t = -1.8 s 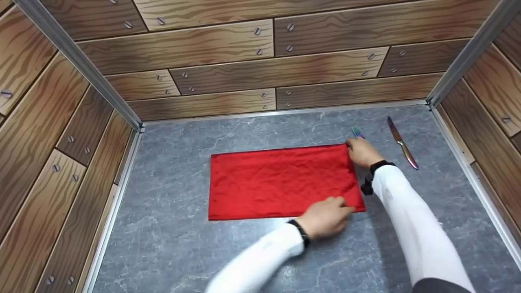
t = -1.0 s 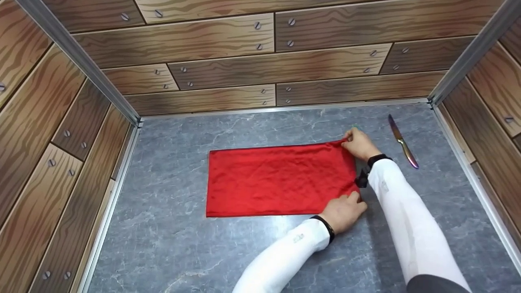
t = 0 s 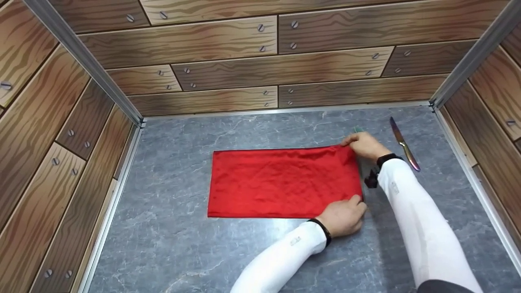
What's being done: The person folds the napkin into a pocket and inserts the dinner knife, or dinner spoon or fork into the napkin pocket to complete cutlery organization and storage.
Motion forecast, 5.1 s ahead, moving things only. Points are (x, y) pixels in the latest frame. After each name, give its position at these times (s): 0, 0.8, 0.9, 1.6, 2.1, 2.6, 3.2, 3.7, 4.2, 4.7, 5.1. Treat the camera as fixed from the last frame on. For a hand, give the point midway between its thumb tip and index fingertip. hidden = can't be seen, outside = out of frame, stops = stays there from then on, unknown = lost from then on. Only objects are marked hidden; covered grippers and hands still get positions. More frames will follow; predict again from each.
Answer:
red cloth napkin: (285, 182) (287, 187) (287, 187) (295, 187) (325, 189) (319, 192) (308, 194) (305, 194) stops
left hand: (363, 216) (362, 217) (362, 219) (370, 217) (396, 212) (350, 205) (292, 222) (284, 222) (276, 224) (272, 222) (272, 211)
right hand: (352, 150) (354, 158) (355, 160) (365, 151) (380, 134) (340, 137) (286, 155) (277, 162) stops

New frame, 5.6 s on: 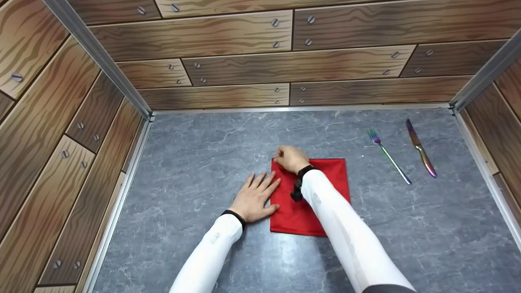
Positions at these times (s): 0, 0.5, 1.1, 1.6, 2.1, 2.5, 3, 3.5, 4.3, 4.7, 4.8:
red cloth napkin: (311, 196) (310, 197) (310, 197) (309, 196) (308, 193) (302, 189) stops
left hand: (286, 195) (286, 196) (286, 195) (303, 179) (299, 175) (294, 172) (295, 172) (302, 194) unknown
right hand: (284, 163) (308, 158) (334, 153) (321, 175) (319, 174) (319, 169) unknown

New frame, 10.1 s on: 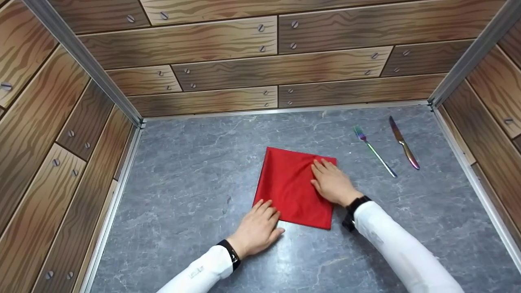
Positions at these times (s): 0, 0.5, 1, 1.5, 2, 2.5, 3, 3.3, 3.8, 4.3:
red cloth napkin: (296, 187) (293, 179) stops
left hand: (288, 222) (292, 216) (290, 214) (289, 212) (302, 211) (327, 211) (330, 209) (326, 199) (298, 174) (280, 166)
right hand: (318, 177) (311, 166) (311, 165) (313, 164) (333, 179) (344, 198) (346, 202) (344, 201) (323, 215) (322, 216)

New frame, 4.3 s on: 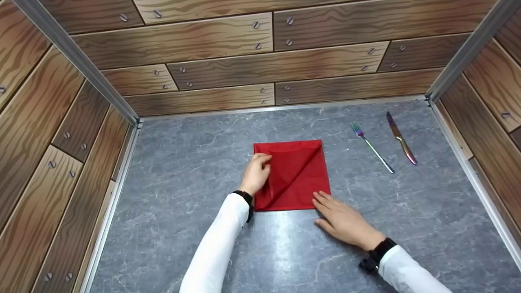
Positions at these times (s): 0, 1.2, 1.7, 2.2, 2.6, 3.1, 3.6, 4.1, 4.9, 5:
left hand: (277, 164) (269, 161) (269, 163) (270, 163) (270, 164) (270, 162) (288, 176) (290, 195) unknown

